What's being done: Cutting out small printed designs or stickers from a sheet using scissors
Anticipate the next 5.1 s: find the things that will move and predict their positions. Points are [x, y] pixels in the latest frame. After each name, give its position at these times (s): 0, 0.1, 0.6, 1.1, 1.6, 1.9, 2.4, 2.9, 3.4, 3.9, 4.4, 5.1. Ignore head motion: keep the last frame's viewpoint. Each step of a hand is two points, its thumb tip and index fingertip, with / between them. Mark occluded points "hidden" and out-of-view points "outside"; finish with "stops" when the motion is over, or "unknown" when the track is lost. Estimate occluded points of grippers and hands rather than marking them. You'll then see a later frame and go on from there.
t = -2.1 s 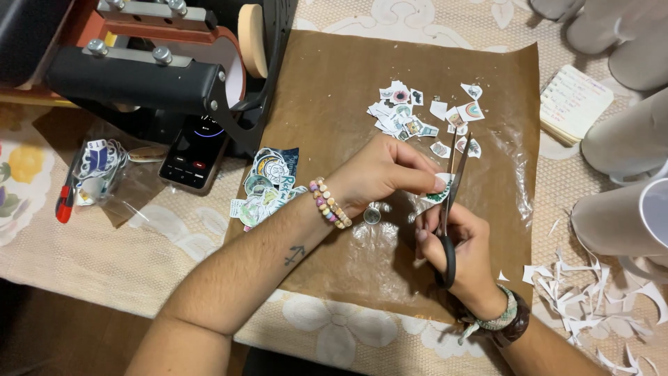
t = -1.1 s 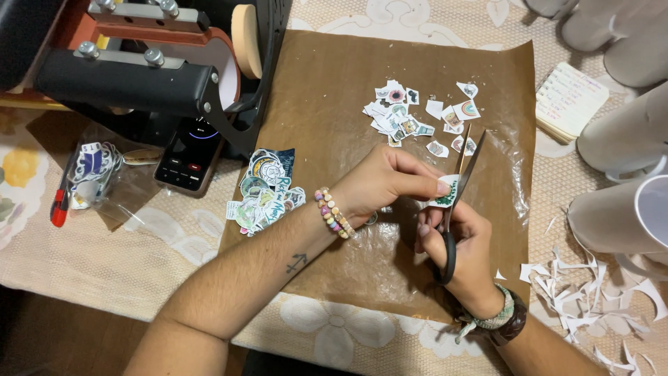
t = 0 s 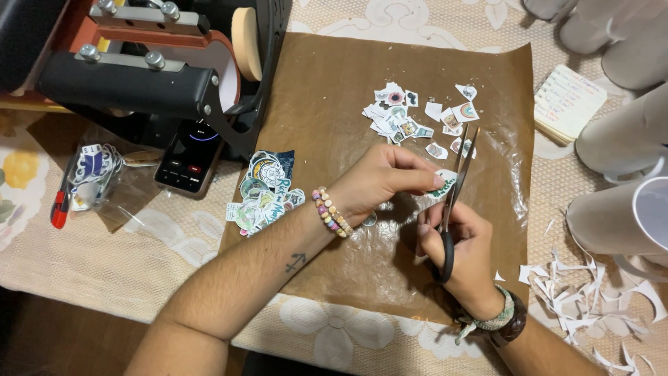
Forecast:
black-handled scissors: [449, 206] [448, 206] [447, 205] [455, 201] [453, 207] [452, 207] [452, 206] [455, 205] [453, 209] [444, 213] [433, 221] [434, 221]
green leaf sticker: [440, 185] [440, 183] [438, 177] [447, 168] [445, 175] [444, 174] [447, 172] [453, 169] [451, 176] [444, 179] [434, 190] [435, 192]
left hand: [437, 186]/[439, 181] [435, 181]/[438, 176] [436, 174]/[437, 170] [452, 176]/[447, 174] [451, 180]/[443, 181] [451, 179]/[443, 181] [453, 177]/[445, 176] [455, 172]/[448, 167] [444, 182]/[444, 174] [436, 186]/[435, 178] [425, 192]/[428, 186] [427, 196]/[429, 190]
right hand: [417, 227]/[426, 232] [416, 227]/[425, 230] [414, 228]/[423, 231] [420, 225]/[429, 227] [418, 232]/[427, 234] [418, 230]/[428, 232] [418, 228]/[428, 231] [421, 226]/[430, 231] [422, 226]/[431, 226] [414, 236]/[425, 235] [407, 249]/[416, 242] [408, 247]/[416, 242]

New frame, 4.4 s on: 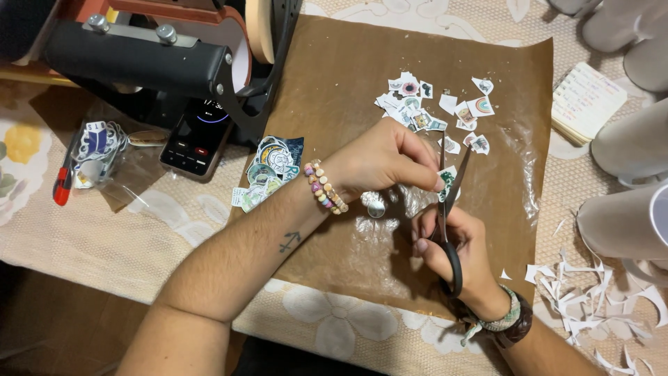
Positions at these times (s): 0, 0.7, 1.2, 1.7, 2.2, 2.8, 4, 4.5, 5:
black-handled scissors: [443, 214] [444, 215] [460, 208] [461, 205] [452, 211] [453, 210] [466, 205] stops
green leaf sticker: [447, 183] [448, 185] [462, 178] [462, 176] [452, 180] [452, 179] [465, 187] [471, 191] [471, 192]
left hand: [438, 185]/[441, 178] [440, 188]/[442, 183] [452, 184]/[454, 177] [453, 184]/[452, 176] [444, 187]/[444, 179] [451, 196]/[453, 179] [456, 183]/[457, 176] [458, 197]/[461, 191] [459, 203]/[459, 197]
right hand: [415, 242]/[424, 235] [417, 240]/[424, 235] [427, 232]/[435, 229] [428, 228]/[436, 229] [420, 237]/[430, 236] [423, 237]/[432, 234] [430, 230]/[439, 228] stops

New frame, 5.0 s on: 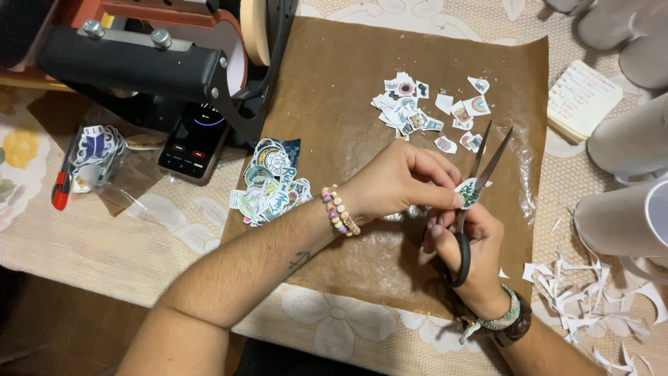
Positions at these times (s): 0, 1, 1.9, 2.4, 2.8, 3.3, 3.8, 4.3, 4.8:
black-handled scissors: [462, 206] [463, 204] [465, 201] [464, 204] [463, 207] [452, 210] [449, 210] [463, 205] [462, 203]
green leaf sticker: [467, 192] [460, 184] [466, 166] [462, 175] [461, 176] [449, 176] [448, 179] [463, 177] [465, 172]
left hand: [455, 204]/[455, 198] [447, 183]/[451, 178] [459, 173]/[461, 170] [457, 179]/[458, 176] [456, 180]/[457, 177] [440, 185]/[444, 179] [437, 187]/[442, 181] [454, 184]/[458, 177] [455, 173]/[456, 167]
right hand: [429, 229]/[438, 229] [425, 230]/[434, 230] [429, 223]/[438, 225] [429, 222]/[439, 223] [427, 226]/[438, 226] [418, 236]/[428, 234] [417, 237]/[427, 236] [428, 226]/[437, 228] [426, 226]/[435, 228]

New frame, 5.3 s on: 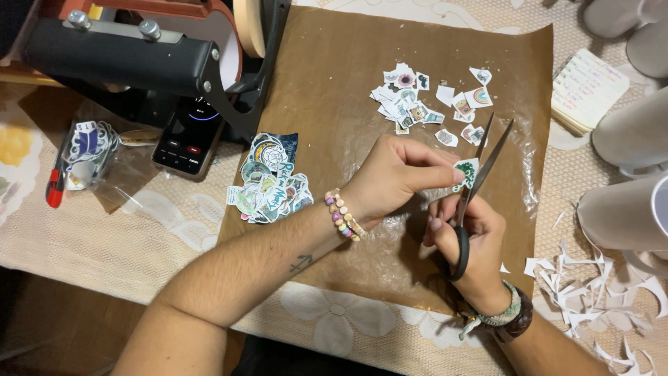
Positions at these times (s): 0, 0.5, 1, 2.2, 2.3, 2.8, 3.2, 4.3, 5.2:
black-handled scissors: [464, 198] [464, 198] [461, 198] [459, 200] [458, 199] [449, 204] [449, 204] [457, 198] [454, 198]
green leaf sticker: [466, 173] [465, 170] [462, 175] [454, 182] [452, 182] [440, 185] [441, 188] [450, 180] [446, 175]
left hand: [457, 178]/[458, 172] [454, 172]/[457, 163] [453, 173]/[458, 166] [451, 180]/[454, 174] [449, 181]/[451, 175] [435, 181]/[442, 178] [440, 182]/[442, 178] [445, 179]/[452, 170] [449, 168]/[454, 158]
right hand: [427, 222]/[436, 222] [425, 222]/[435, 224] [424, 223]/[434, 223] [423, 226]/[433, 226] [422, 228]/[432, 228] [417, 235]/[427, 233] [415, 236]/[423, 233] [426, 224]/[434, 223] [422, 224]/[430, 226]

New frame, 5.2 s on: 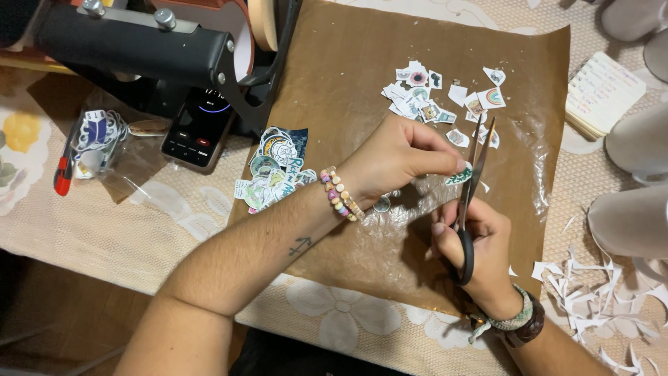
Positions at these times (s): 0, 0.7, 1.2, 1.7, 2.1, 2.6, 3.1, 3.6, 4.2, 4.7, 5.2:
black-handled scissors: [466, 198] [464, 202] [463, 202] [474, 198] [478, 197] [471, 200] [462, 202] [453, 204] [449, 209] [455, 205] [457, 201]
green leaf sticker: [459, 175] [456, 188] [455, 186] [473, 178] [478, 178] [468, 180] [458, 179] [446, 183] [439, 191] [449, 190] [451, 187]
left hand: [463, 168]/[468, 158] [454, 178]/[463, 172] [456, 179]/[463, 172] [480, 193]/[482, 182] [480, 181]/[480, 171] [464, 181]/[466, 172] [454, 181]/[457, 173] [442, 181]/[447, 173] [436, 188]/[440, 182] [442, 188]/[448, 181] [449, 184]/[453, 177]
right hand: [432, 224]/[440, 226] [429, 230]/[438, 229] [430, 227]/[440, 226] [436, 223]/[447, 224] [436, 221]/[448, 221] [436, 225]/[446, 225] [430, 230]/[439, 228] [423, 234]/[432, 234] [418, 239]/[425, 234] [424, 237]/[432, 234] [424, 232]/[433, 232]

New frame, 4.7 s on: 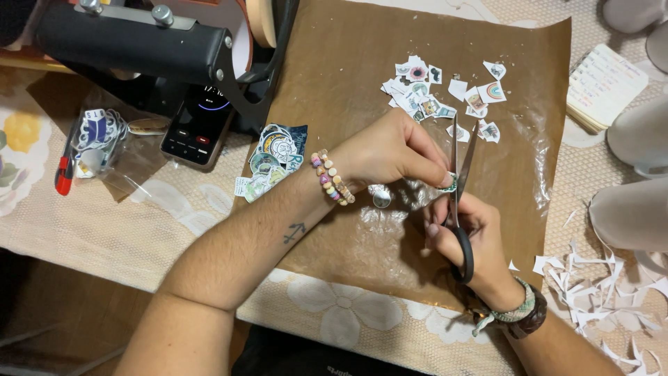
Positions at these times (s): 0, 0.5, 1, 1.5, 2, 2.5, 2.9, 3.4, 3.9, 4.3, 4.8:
black-handled scissors: [455, 198] [457, 195] [457, 194] [449, 200] [442, 203] [505, 183] [512, 165] [637, 242] outside [541, 185] [546, 180]
green leaf sticker: [449, 184] [451, 181] [451, 177] [439, 187] [430, 186] [440, 171] [450, 169] [381, 205] [380, 211] stops
left hand: [442, 181]/[448, 174] [449, 177]/[452, 171] [450, 175]/[453, 169] [441, 185]/[444, 179] [428, 186]/[431, 178] [438, 173]/[440, 162] [448, 174]/[447, 165] [381, 215]/[375, 201] [365, 170]/[382, 157] [410, 156]/[406, 159] [450, 139]/[454, 127]
right hand: [424, 231]/[432, 228] [424, 227]/[433, 226] [425, 226]/[434, 225] [420, 231]/[428, 227] [418, 233]/[425, 228] [459, 189]/[475, 191] [459, 170]/[485, 173] [604, 270]/[618, 268] [623, 249]/[656, 239] [492, 205]/[523, 175] [495, 180]/[510, 172]

